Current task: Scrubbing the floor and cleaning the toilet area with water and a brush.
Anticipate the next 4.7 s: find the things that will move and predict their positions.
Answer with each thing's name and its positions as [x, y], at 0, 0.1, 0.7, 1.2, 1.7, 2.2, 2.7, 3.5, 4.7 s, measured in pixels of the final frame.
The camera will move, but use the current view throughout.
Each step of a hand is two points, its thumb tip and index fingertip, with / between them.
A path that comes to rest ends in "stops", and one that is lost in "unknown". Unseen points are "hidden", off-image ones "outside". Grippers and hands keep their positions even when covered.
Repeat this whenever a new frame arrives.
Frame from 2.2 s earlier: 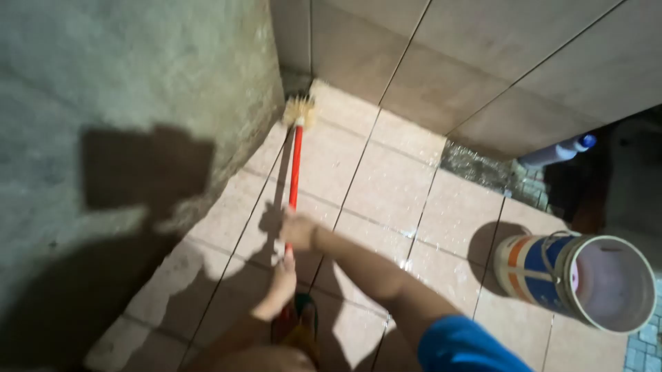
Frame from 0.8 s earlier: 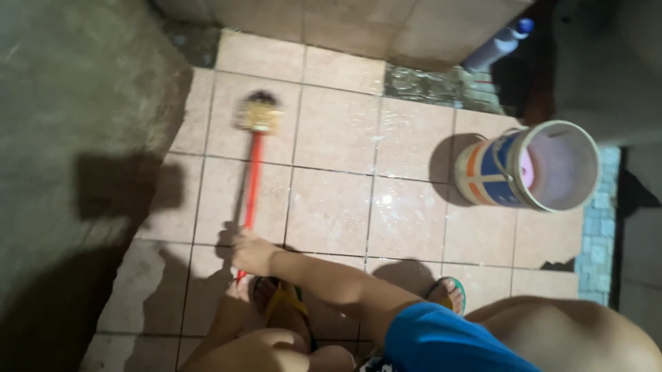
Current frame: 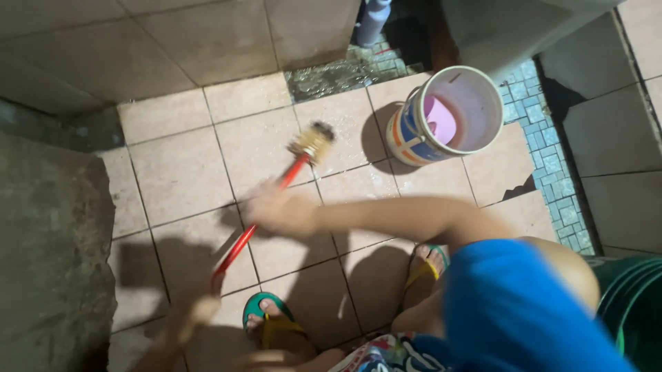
red-handled toilet brush: [271, 202] [275, 193] [325, 174] [376, 159] [366, 128] [348, 165] [334, 178] [302, 138] [289, 173]
small white paint bucket: [447, 116] [447, 116] [475, 149] [529, 203] [538, 202] [524, 196] stops
left hand: [217, 280]/[215, 284] [220, 252]/[212, 258] [268, 221]/[253, 238] [335, 165]/[324, 173] [321, 175]/[313, 178] [280, 190]/[266, 199] [260, 225]/[250, 228] [247, 201]/[241, 207] [286, 236]/[291, 254]
right hand: [261, 226]/[254, 224] [332, 148]/[323, 143] [463, 181]/[468, 172] [512, 224]/[519, 222] [512, 217]/[550, 197] [318, 168]/[313, 142] [287, 194]/[291, 189] [261, 163]/[261, 158] [282, 200]/[278, 195]

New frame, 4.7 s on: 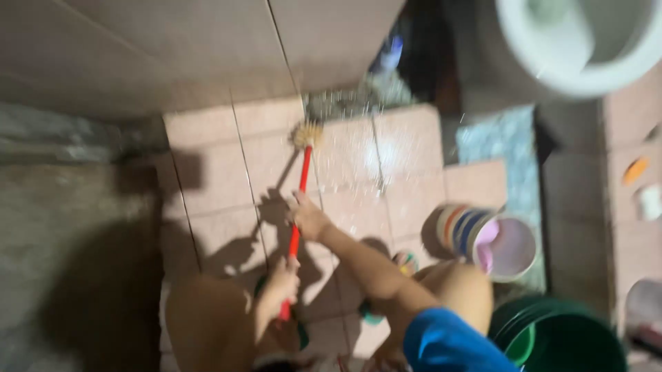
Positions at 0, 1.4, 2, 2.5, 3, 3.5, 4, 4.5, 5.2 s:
red-handled toilet brush: [300, 202] [282, 262] [256, 265] [270, 260] [278, 290] [273, 303] [266, 319] [289, 330] [445, 353]
left hand: [292, 252]/[295, 263] [304, 285]/[306, 282] [273, 306]/[274, 300] [216, 345]/[219, 330] unknown
right hand: [292, 223]/[290, 220] [311, 289]/[321, 267] [279, 307]/[281, 275] [269, 284]/[272, 270] [279, 319]/[291, 309] [265, 330]/[281, 316] [263, 350]/[283, 326] [275, 352]/[293, 343] [403, 317]/[408, 297]

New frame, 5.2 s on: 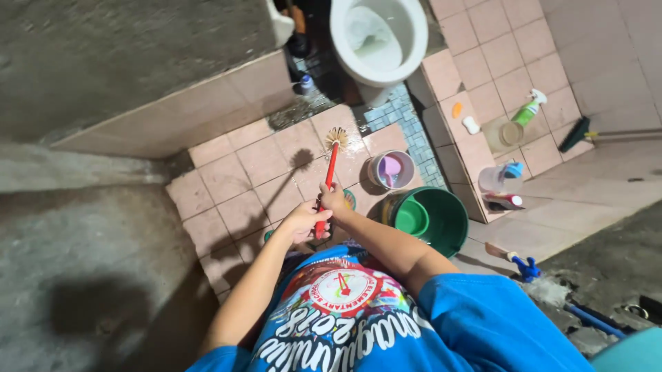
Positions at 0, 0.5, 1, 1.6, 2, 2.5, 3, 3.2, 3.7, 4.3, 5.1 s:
red-handled toilet brush: [329, 180] [369, 155] [361, 146] [354, 116] [354, 131] [354, 125] [354, 126] [354, 114] [359, 111] [354, 107] [324, 44]
left hand: [331, 212]/[330, 209] [363, 177]/[364, 183] [359, 169]/[357, 165] [356, 150]/[352, 143] [356, 165]/[350, 162] [355, 156]/[357, 161] [350, 158]/[360, 169] [352, 143]/[361, 155] [359, 143]/[365, 152] [357, 134]/[352, 133] [314, 37]/[325, 30]
right hand: [321, 181]/[328, 180] [354, 169]/[374, 159] [349, 160]/[350, 161] [353, 130]/[356, 127] [353, 146]/[357, 143] [353, 138]/[356, 138] [353, 142]/[356, 141] [354, 125]/[356, 125] [358, 125]/[361, 123] [351, 119]/[359, 113] [344, 104]/[344, 100]

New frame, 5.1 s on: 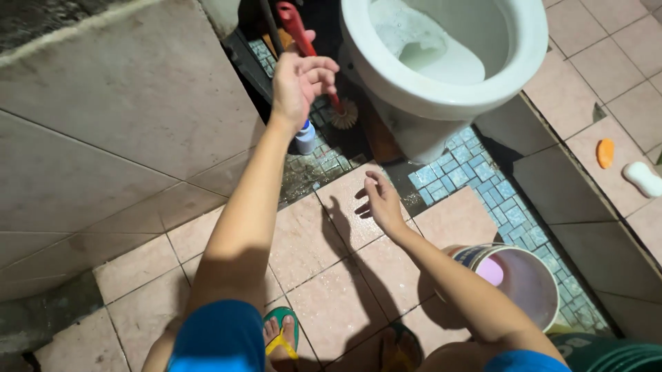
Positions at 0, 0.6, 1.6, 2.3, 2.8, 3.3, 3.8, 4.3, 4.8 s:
red-handled toilet brush: [313, 60] [296, 66] [279, 77] [281, 92] stops
small white paint bucket: [507, 285] [507, 285] [507, 285] [486, 277] [502, 282] [473, 282] stops
left hand: [288, 47]/[315, 34] [286, 21]/[287, 50] [346, 121]/[315, 100] [413, 238]/[415, 230] [442, 253]/[437, 238] [631, 332]/[593, 286] outside outside outside
right hand: [367, 179]/[365, 172] [361, 187]/[362, 176] [358, 190]/[362, 180] [515, 269]/[512, 248] [477, 243]/[493, 227] outside outside outside outside

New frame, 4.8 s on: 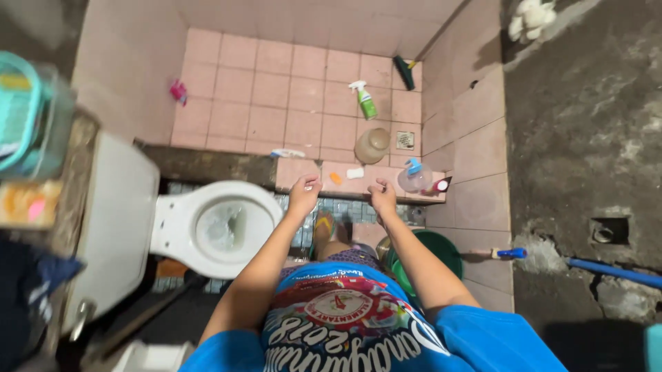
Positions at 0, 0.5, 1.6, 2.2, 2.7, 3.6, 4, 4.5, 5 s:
left hand: [320, 181]/[316, 173] [360, 108]/[357, 102] outside outside outside [388, 36]/[387, 48] [370, 80]/[369, 88] [365, 132]/[363, 137] [404, 221]/[409, 224]
right hand: [369, 186]/[377, 177] [394, 129]/[400, 121] [374, 3]/outside [414, 43]/[425, 46] [428, 34]/[437, 41] [348, 67]/[346, 81] [325, 97]/[320, 112] [324, 144]/[321, 156] [379, 226]/[376, 237]

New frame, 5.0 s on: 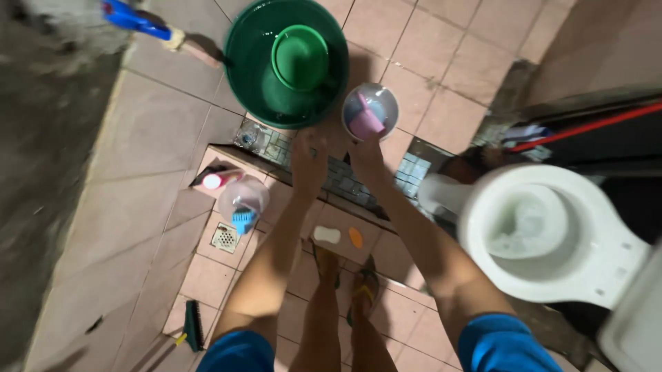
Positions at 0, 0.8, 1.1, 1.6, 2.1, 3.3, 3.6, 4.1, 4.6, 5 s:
green water dipper: [300, 58] [293, 69] [283, 69] [274, 82] [313, 83] [320, 199] [470, 307] outside outside outside
left hand: [324, 139]/[313, 129] [337, 89]/[328, 94] [326, 60]/[334, 70] [296, 92]/[299, 96] [290, 94]/[284, 75] [287, 236]/[283, 196] [433, 316]/[436, 288] outside outside/[604, 349] outside/[456, 356]
right hand: [351, 143]/[363, 128] [336, 89]/[351, 65] [340, 89]/[355, 66] [345, 91]/[359, 68] [344, 94]/[359, 72] [423, 274]/[417, 273] [522, 297]/[518, 308] outside outside outside

